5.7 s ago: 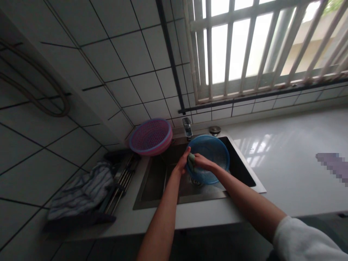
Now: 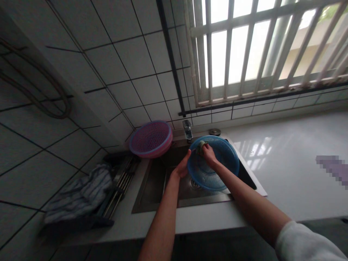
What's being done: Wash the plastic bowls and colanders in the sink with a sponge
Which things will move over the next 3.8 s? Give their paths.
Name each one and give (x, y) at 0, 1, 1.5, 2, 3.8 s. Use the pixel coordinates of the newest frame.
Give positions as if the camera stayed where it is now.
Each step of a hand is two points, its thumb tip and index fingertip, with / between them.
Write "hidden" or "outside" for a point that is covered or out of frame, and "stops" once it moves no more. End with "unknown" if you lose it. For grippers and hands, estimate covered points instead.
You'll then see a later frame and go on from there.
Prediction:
green sponge: (202, 147) (191, 167) (203, 148) (195, 153) (189, 166)
right hand: (201, 144)/(199, 146) (189, 168)/(189, 169) (200, 146)/(200, 147) (197, 149)/(196, 151) (186, 169)/(187, 170)

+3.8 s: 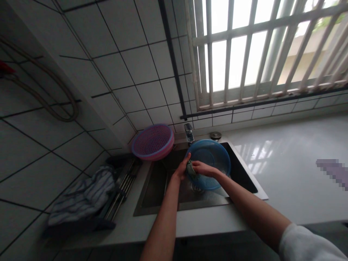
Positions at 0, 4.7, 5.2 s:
green sponge: (190, 168) (193, 160) (189, 168)
right hand: (188, 171)/(189, 172) (192, 157)/(191, 159) (187, 165)/(187, 167)

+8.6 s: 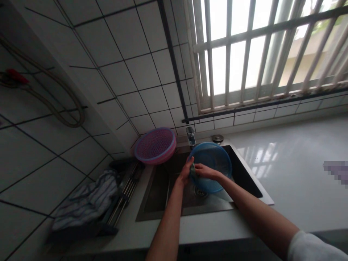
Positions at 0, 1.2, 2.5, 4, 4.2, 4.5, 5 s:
green sponge: (192, 170) (194, 168) (200, 157) (197, 162) (194, 174) (199, 158) (194, 169)
right hand: (190, 169)/(191, 171) (193, 165)/(194, 168) (198, 156)/(198, 159) (196, 163)/(195, 165) (192, 175)/(193, 178) (197, 158)/(197, 160) (192, 167)/(192, 169)

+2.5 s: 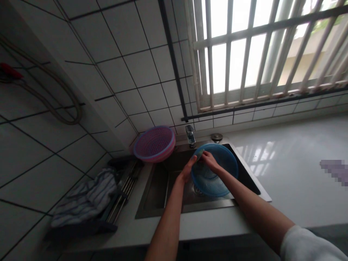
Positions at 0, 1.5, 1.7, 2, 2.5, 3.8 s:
green sponge: (200, 155) (197, 160) (193, 172) (198, 157) (193, 167) (194, 166)
right hand: (198, 155)/(197, 157) (195, 161)/(194, 163) (191, 173)/(192, 175) (197, 156)/(196, 158) (192, 165)/(192, 167) (191, 164)/(192, 165)

